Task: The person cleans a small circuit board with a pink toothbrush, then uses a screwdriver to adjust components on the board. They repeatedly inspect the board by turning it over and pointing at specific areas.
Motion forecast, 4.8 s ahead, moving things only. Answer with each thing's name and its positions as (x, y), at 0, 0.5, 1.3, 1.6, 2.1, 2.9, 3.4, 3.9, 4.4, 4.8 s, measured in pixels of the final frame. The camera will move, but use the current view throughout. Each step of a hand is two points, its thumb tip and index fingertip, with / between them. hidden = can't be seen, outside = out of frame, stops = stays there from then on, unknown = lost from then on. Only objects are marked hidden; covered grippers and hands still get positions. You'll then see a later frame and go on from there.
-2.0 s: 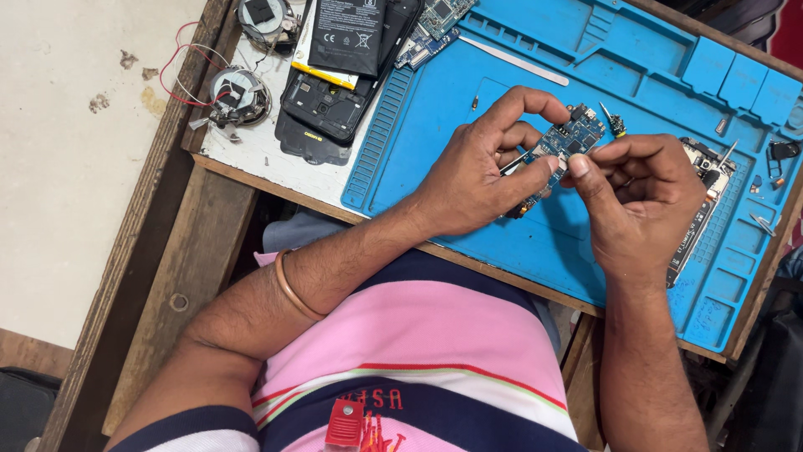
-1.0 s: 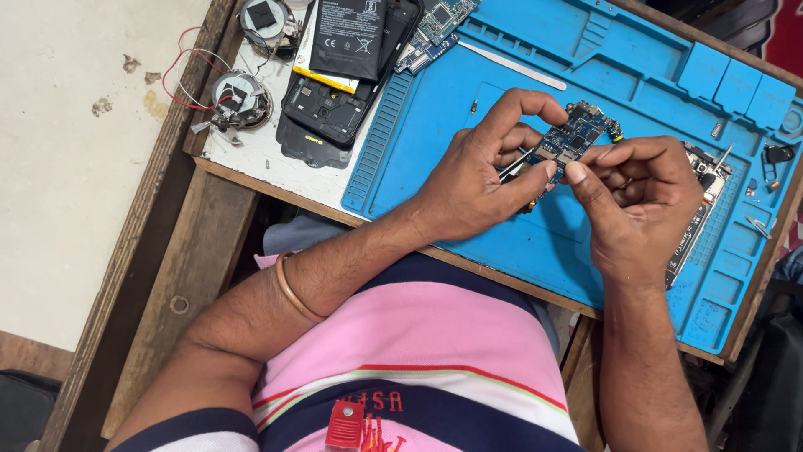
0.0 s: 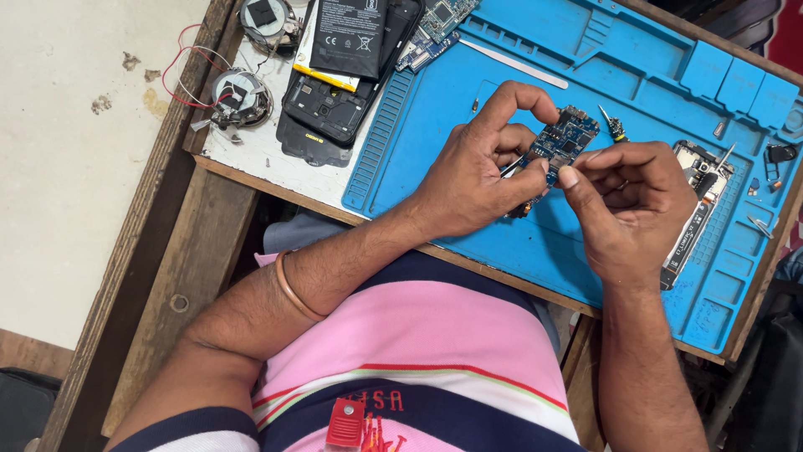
small blue circuit board with black end: (550, 158) (556, 156) (560, 152) (559, 153) (565, 172) (559, 119) (549, 121) (527, 126) (516, 127) (514, 125)
left hand: (543, 169)/(548, 118) (548, 157)/(551, 114) (549, 156)/(551, 123) (545, 160)/(552, 122) (551, 174)/(557, 116) (533, 123)/(528, 60) (530, 107)/(534, 95) (518, 103)/(527, 94) (526, 107)/(530, 85) (529, 119)/(534, 86)
right hand: (569, 169)/(598, 167) (586, 165)/(613, 161) (562, 163)/(576, 153) (563, 165)/(576, 155) (607, 145)/(636, 114) (582, 164)/(606, 132) (556, 176)/(587, 141) (545, 171)/(575, 154) (486, 318)/(516, 325) (494, 299)/(513, 302)

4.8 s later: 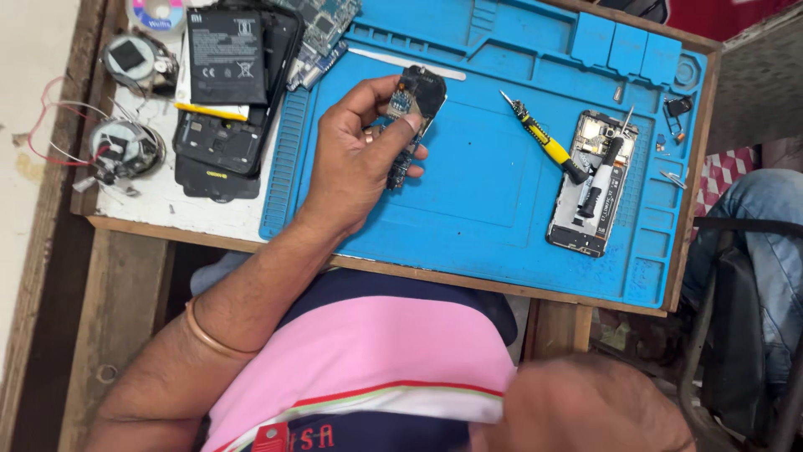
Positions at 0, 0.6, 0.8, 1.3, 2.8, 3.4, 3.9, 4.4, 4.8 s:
small blue circuit board with black end: (409, 127) (450, 147) (461, 151) (467, 154) (459, 176) (457, 159) (460, 165) stops
left hand: (420, 119)/(420, 86) (459, 145)/(456, 111) (466, 156)/(466, 112) (466, 168)/(465, 125) (462, 161)/(460, 150) (458, 144)/(454, 133) (462, 151)/(462, 115) (465, 158)/(466, 94) (467, 160)/(473, 99)
right hand: (419, 304)/(431, 304) (476, 126)/(481, 94) (494, 124)/(491, 108) (503, 124)/(498, 114) (502, 139)/(494, 131) (481, 144)/(494, 109) (494, 133)/(498, 108) (495, 126)/(500, 102) (497, 128)/(505, 106)

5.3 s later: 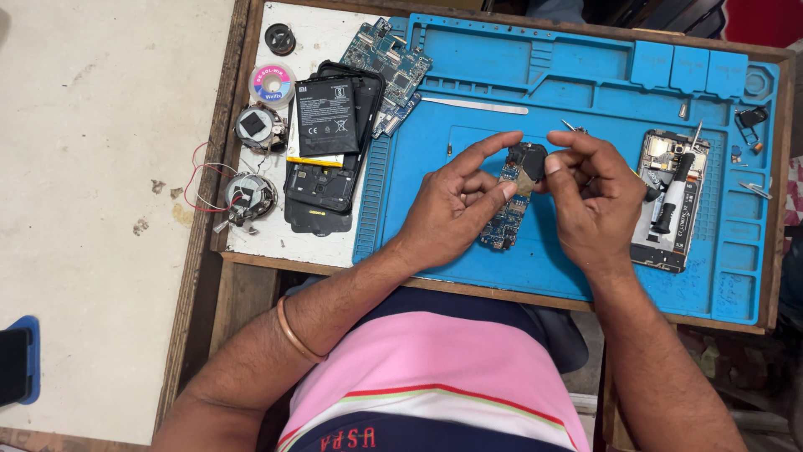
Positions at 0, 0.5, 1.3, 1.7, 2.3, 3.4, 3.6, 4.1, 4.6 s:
right hand: (553, 161)/(554, 139) (529, 177)/(548, 129) (538, 171)/(544, 137) (533, 177)/(537, 138) (547, 163)/(540, 135) (542, 164)/(544, 169) (544, 163)/(544, 170) (539, 171)/(540, 152) (534, 176)/(541, 153)

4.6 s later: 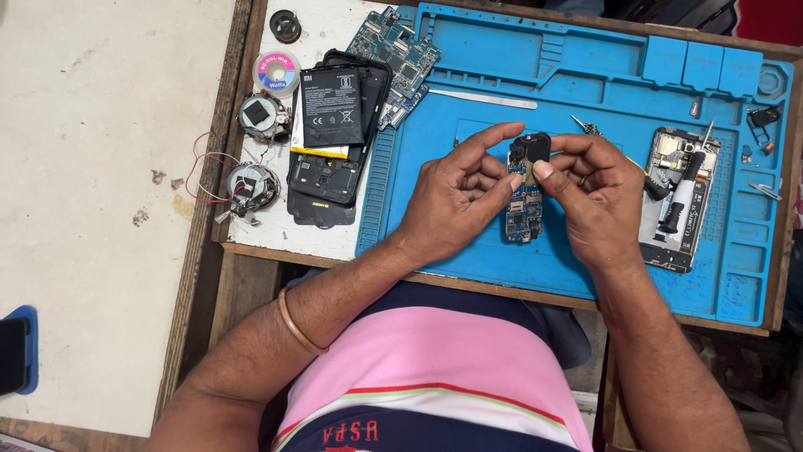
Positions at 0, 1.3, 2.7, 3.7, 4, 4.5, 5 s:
left hand: (516, 184)/(518, 125) (508, 162)/(516, 155) (509, 166)/(516, 158) (510, 170)/(511, 145) (513, 171)/(501, 128) (512, 174)/(507, 156) (509, 168)/(510, 148)
right hand: (541, 169)/(548, 145) (535, 175)/(544, 150) (546, 161)/(542, 168) (547, 163)/(546, 163) stops

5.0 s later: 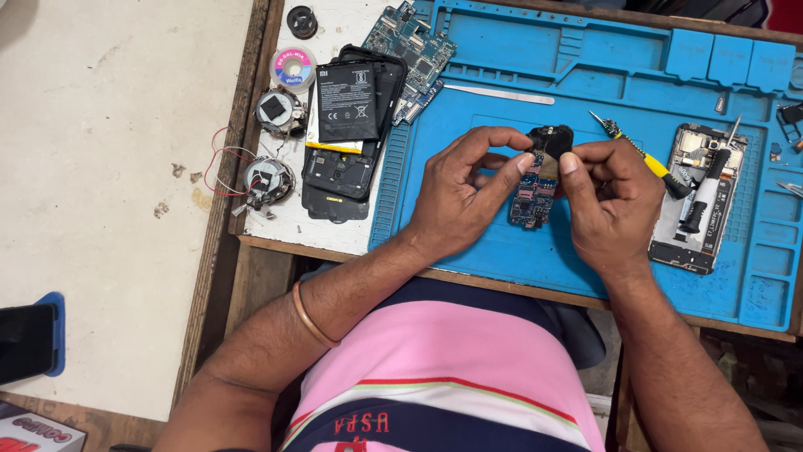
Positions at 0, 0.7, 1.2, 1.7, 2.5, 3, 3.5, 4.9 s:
right hand: (568, 159)/(570, 162) (561, 162)/(564, 164) (558, 166)/(557, 167) (564, 163)/(559, 166) (564, 160)/(558, 164) (573, 154)/(559, 144) (554, 164)/(551, 161) (567, 160)/(565, 166)

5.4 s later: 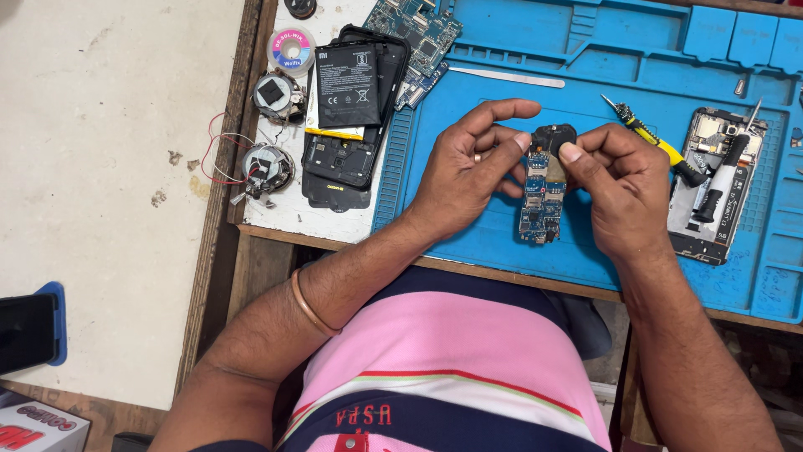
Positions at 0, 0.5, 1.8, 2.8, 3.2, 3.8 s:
small blue circuit board with black end: (546, 183) (546, 184) (552, 174) stops
left hand: (525, 140)/(536, 109) (534, 148)/(537, 123) (544, 178)/(551, 126) (571, 274)/(592, 272) (557, 259)/(529, 264) (529, 151)/(529, 101)

